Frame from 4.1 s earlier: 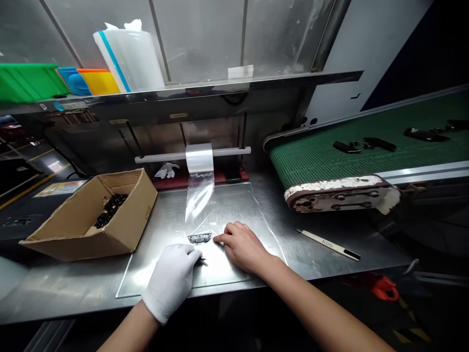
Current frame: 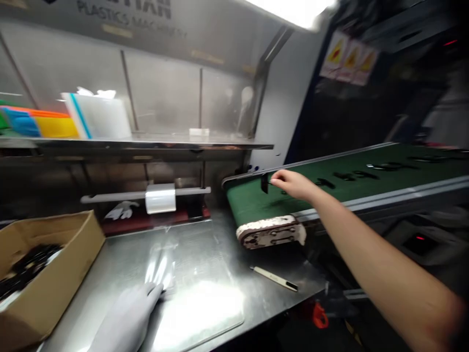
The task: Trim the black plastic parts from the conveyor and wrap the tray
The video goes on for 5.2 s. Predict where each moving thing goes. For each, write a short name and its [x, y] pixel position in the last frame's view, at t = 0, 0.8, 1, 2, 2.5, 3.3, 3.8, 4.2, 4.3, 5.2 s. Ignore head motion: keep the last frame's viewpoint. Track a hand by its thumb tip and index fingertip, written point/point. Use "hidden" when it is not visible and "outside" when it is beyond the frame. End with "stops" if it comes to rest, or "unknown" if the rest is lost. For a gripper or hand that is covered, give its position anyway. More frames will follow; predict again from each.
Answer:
glossy black plastic part: [265, 183] [173, 339] outside outside outside outside outside outside stops
left hand: [153, 303]/[162, 300] [152, 344]/[162, 325] outside/[165, 345] outside outside unknown
right hand: [271, 178]/[271, 185] [183, 329]/[188, 336] [176, 348]/outside outside outside [29, 314]/[21, 305] outside outside outside outside

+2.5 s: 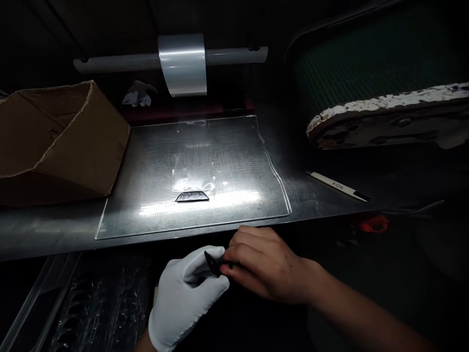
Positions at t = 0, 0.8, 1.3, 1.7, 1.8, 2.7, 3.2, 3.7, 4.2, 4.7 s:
glossy black plastic part: [213, 263] [194, 256] [183, 252] [189, 249] [189, 248] [190, 249] [190, 252] [178, 244] [168, 249] [169, 251]
right hand: [223, 271]/[220, 265] [31, 168]/[18, 158] [194, 252]/[194, 265] [200, 249]/[201, 263] [201, 248]/[201, 262] [200, 249]/[205, 266] [204, 248]/[207, 267] [202, 249]/[209, 267] [195, 251]/[202, 267] [191, 254]/[200, 271]

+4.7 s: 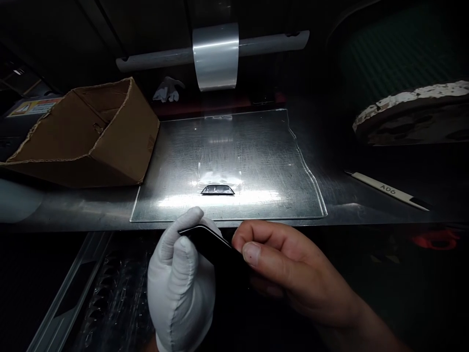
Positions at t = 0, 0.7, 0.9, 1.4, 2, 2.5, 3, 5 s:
glossy black plastic part: [210, 239] [189, 256] [167, 272] outside hidden outside outside [73, 117]
left hand: [181, 234]/[190, 217] [169, 246]/[179, 224] [174, 250]/[181, 232] outside outside outside outside outside
right hand: [235, 244]/[240, 262] [221, 258]/[230, 273] [207, 277]/[225, 281] unknown

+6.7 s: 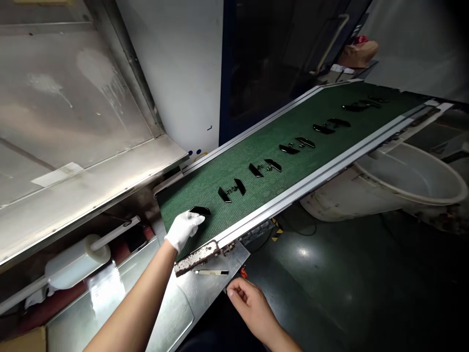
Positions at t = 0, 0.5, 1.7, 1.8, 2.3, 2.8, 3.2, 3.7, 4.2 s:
glossy black plastic part: [200, 211] [82, 327] outside outside hidden hidden outside outside hidden
left hand: [204, 214]/[202, 220] [91, 337]/outside outside outside unknown
right hand: [229, 288]/[229, 297] outside/[109, 350] outside outside outside outside outside outside unknown

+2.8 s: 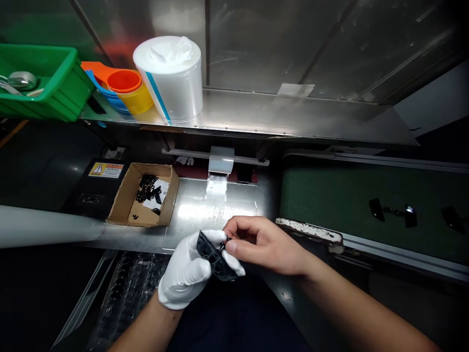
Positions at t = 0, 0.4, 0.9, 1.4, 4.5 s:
glossy black plastic part: [215, 257] [194, 233] [133, 233] [82, 222] [96, 198]
left hand: [209, 263]/[223, 237] [205, 242]/[202, 224] [128, 235]/[142, 226] [86, 224]/[93, 218] [105, 198]/[93, 192]
right hand: [223, 246]/[228, 248] [207, 234]/[209, 234] [166, 205]/[163, 204] [98, 225]/[91, 221] [147, 237]/[160, 247]

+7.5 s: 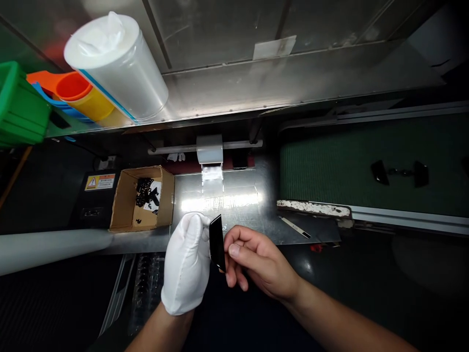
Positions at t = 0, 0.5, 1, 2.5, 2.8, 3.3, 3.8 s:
glossy black plastic part: [217, 243] [205, 233] [190, 222] hidden [218, 261] [228, 262] [233, 262]
cream utility knife marked A06: [295, 227] [295, 227] [295, 227] [295, 227] [295, 227] [292, 221] [279, 238]
left hand: [196, 217]/[210, 224] [194, 216]/[206, 213] [162, 208]/[193, 203] [198, 221]/[223, 258] [218, 242]/[233, 255] unknown
right hand: [226, 246]/[225, 251] [215, 247]/[208, 244] [205, 236]/[201, 230] [216, 237]/[219, 238] [222, 242]/[224, 244] [290, 224]/[291, 222] [274, 240]/[275, 232]

